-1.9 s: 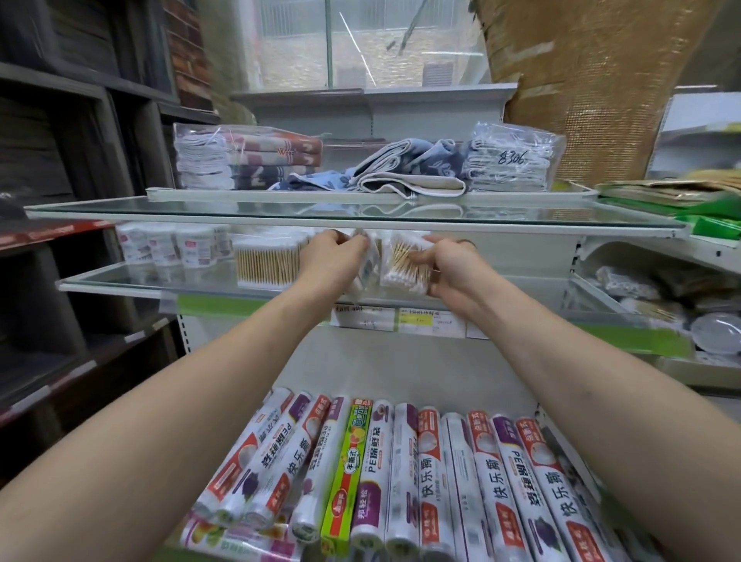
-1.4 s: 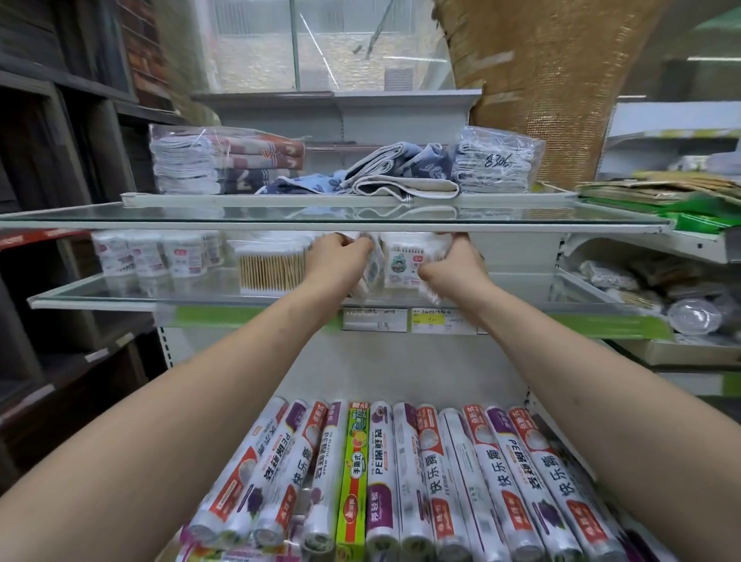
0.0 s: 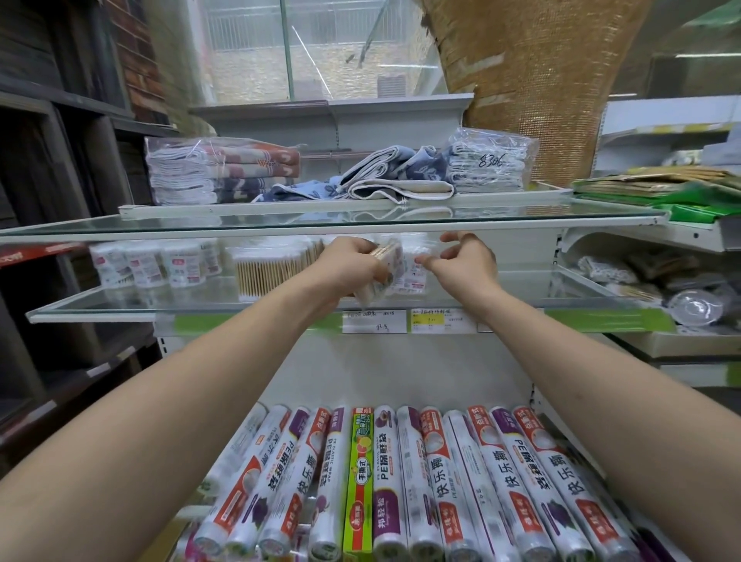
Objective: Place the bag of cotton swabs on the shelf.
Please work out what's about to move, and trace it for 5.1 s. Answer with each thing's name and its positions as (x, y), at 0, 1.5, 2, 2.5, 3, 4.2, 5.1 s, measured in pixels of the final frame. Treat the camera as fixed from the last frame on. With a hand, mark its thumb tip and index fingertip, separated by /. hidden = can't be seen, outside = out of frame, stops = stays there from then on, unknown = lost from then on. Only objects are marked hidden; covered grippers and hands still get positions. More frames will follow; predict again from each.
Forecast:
clear bag of cotton swabs: (380, 270) (357, 258) (398, 266) (417, 269) (406, 270) stops
left hand: (385, 279)/(389, 261) (362, 272)/(351, 245) (409, 263)/(389, 249) (391, 265)/(378, 247) (357, 266)/(353, 250) (352, 279)/(345, 250) (436, 300)/(431, 273)
right hand: (419, 250)/(441, 239) (409, 275)/(429, 264) (421, 276)/(413, 260) (422, 275)/(437, 261) (415, 273)/(420, 275) (412, 269)/(439, 265) (485, 293)/(514, 269)

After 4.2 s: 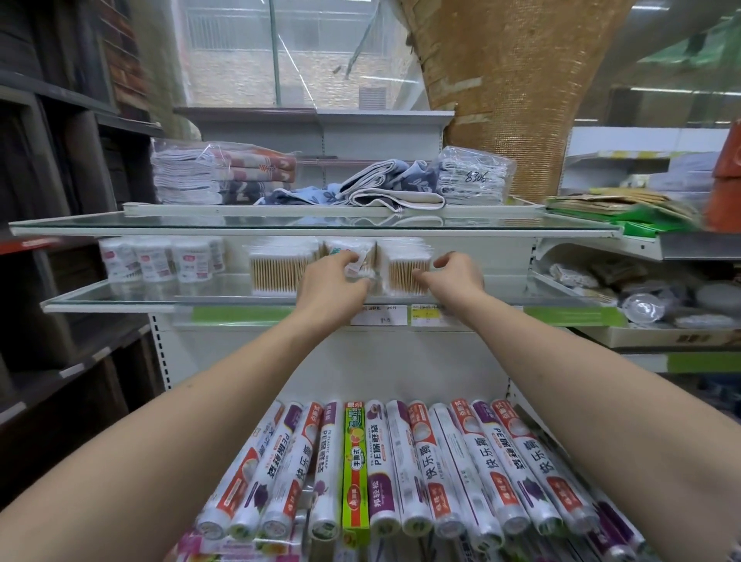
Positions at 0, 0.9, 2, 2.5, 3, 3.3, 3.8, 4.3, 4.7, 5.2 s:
labeled bag of cotton swabs: hidden hidden hidden hidden hidden (649, 278) (683, 293) (660, 310) (559, 319) (497, 297)
labeled bag of cotton swabs: hidden hidden (611, 274) (606, 276) (601, 278) (611, 280) (620, 277) (574, 300) (487, 323) (440, 309)
left hand: (365, 276)/(356, 251) (436, 296)/(431, 272) (611, 283)/(601, 274) (609, 288)/(585, 278) (610, 284)/(595, 271) (626, 288)/(603, 278) (637, 290)/(610, 262) (589, 326)/(565, 276) (504, 365)/(468, 292) (444, 338)/(430, 278)
right hand: (413, 269)/(435, 267) (476, 290)/(499, 271) (647, 285)/(648, 290) (621, 260)/(630, 256) (641, 263)/(655, 264) (659, 268)/(667, 272) (684, 290)/(682, 278) (638, 299)/(663, 286) (543, 308)/(569, 289) (506, 296)/(506, 279)

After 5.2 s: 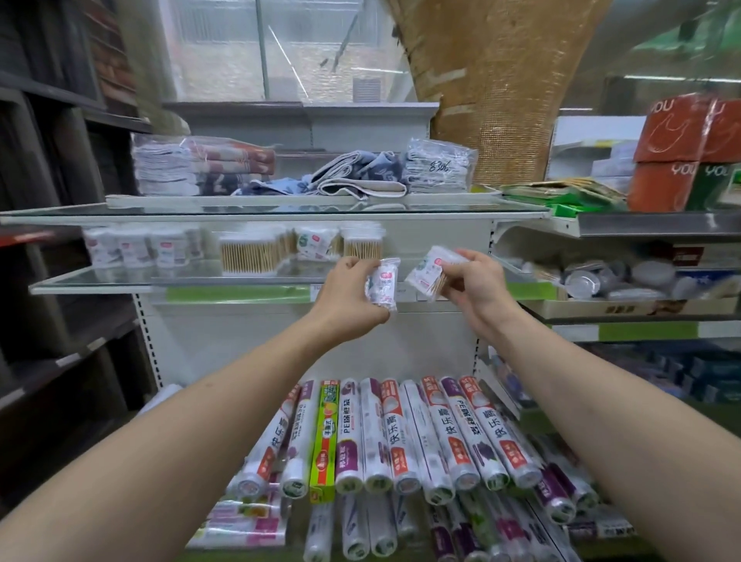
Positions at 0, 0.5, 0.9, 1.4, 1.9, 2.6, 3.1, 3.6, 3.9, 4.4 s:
labeled bag of cotton swabs: (433, 272) (462, 245) (455, 246) (426, 242) (402, 237) (395, 237) (401, 234) (401, 234) hidden hidden
labeled bag of cotton swabs: (383, 284) (436, 260) (441, 248) (433, 259) (430, 261) (429, 260) (426, 252) (410, 238) (396, 241) (396, 241)
left hand: (385, 309)/(376, 257) (444, 281)/(428, 240) (458, 264)/(434, 255) (439, 266)/(428, 264) (436, 261)/(420, 251) (436, 263)/(413, 248) (438, 261)/(409, 236) (442, 262)/(408, 250) (438, 263)/(413, 250) (437, 262)/(414, 256)
right hand: (442, 272)/(446, 257) (468, 247)/(472, 231) (458, 247)/(458, 232) (434, 241)/(429, 236) (405, 246)/(405, 243) (395, 241)/(411, 242) (420, 245)/(423, 250) (414, 242)/(413, 243) (400, 244)/(404, 242) (399, 245)/(410, 240)

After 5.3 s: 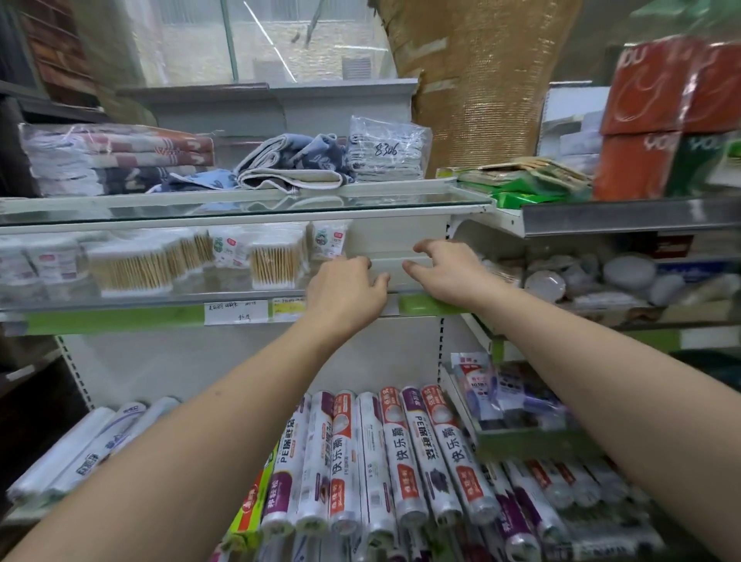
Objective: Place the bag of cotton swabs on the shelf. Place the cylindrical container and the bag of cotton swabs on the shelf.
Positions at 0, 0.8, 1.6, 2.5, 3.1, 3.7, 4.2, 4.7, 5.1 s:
zip bag of cotton swabs: hidden hidden (609, 274) (619, 270) (601, 263) (525, 275) (412, 276) (352, 255) (329, 247)
white-lidded cylindrical swab container: (544, 286) hidden hidden hidden (552, 261) (475, 264) (351, 288) (286, 276) (255, 262)
left hand: (383, 270)/(365, 269) (504, 311)/(483, 292) (581, 277)/(551, 267) (592, 290)/(561, 269) (559, 279)/(551, 279) (488, 282)/(471, 233) (373, 287)/(346, 256) (298, 261)/(280, 242) (269, 241)/(249, 227)
right hand: (402, 260)/(416, 249) (530, 325)/(541, 291) (626, 313)/(595, 280) (628, 260)/(622, 251) (589, 269)/(594, 251) (514, 285)/(530, 268) (408, 279)/(418, 266) (348, 254)/(371, 242) (329, 252)/(341, 239)

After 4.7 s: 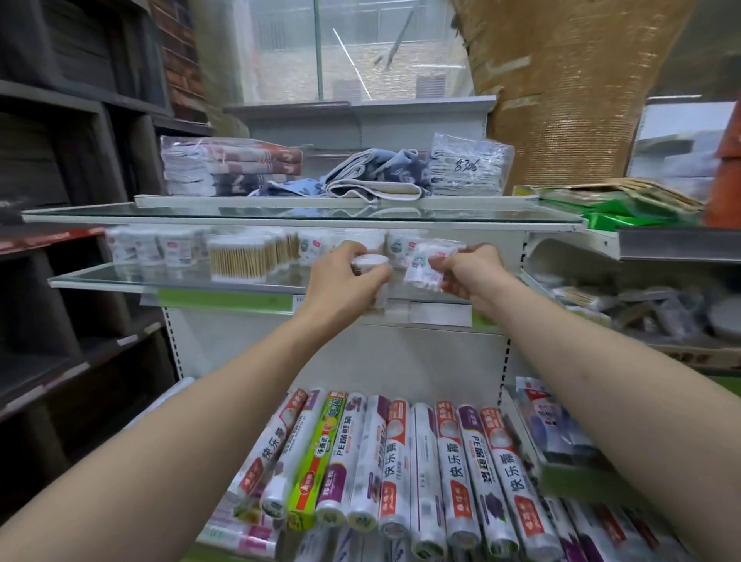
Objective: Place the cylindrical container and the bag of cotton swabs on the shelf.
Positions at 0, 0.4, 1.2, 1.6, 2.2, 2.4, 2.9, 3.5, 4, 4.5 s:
zip bag of cotton swabs: (431, 264) (407, 255) stops
white-lidded cylindrical swab container: (370, 277) (343, 262) (278, 276) (182, 291) (100, 275) (87, 264) (90, 256) (100, 252) (94, 251) (90, 250)
left hand: (385, 264)/(368, 246) (358, 244)/(340, 231) (291, 261)/(287, 249) (194, 271)/(196, 258) (109, 255)/(108, 244) (95, 245)/(91, 239) (95, 243)/(94, 228) (97, 239)/(105, 226) (88, 240)/(94, 229) (89, 261)/(89, 232)
right hand: (426, 262)/(450, 254) (405, 260)/(418, 248) (406, 245)/(421, 244) (291, 259)/(298, 254) (168, 254)/(169, 252) (147, 247)/(150, 247) (126, 239)/(127, 239) (128, 246)/(131, 244) (124, 246)/(126, 244) (120, 249)/(119, 248)

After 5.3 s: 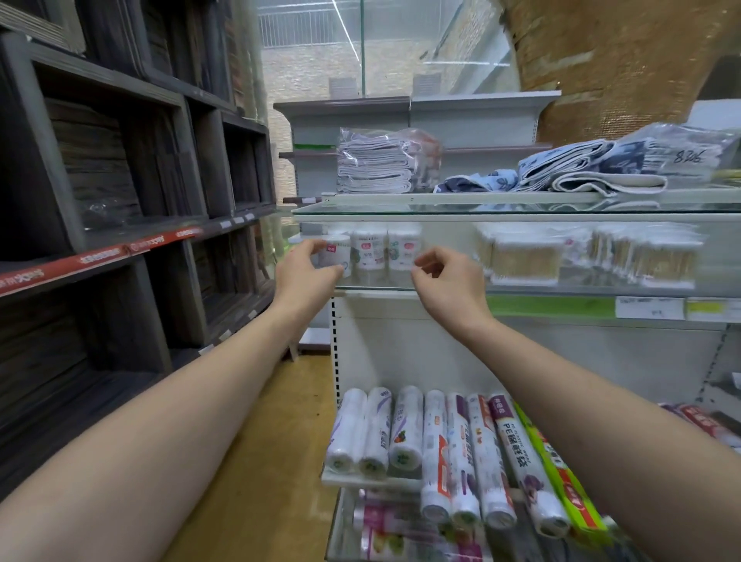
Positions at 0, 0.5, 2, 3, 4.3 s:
left hand: (338, 263)/(326, 237) (518, 303)/(496, 270) outside outside outside
right hand: (417, 266)/(415, 265) (604, 310)/(598, 306) outside outside outside

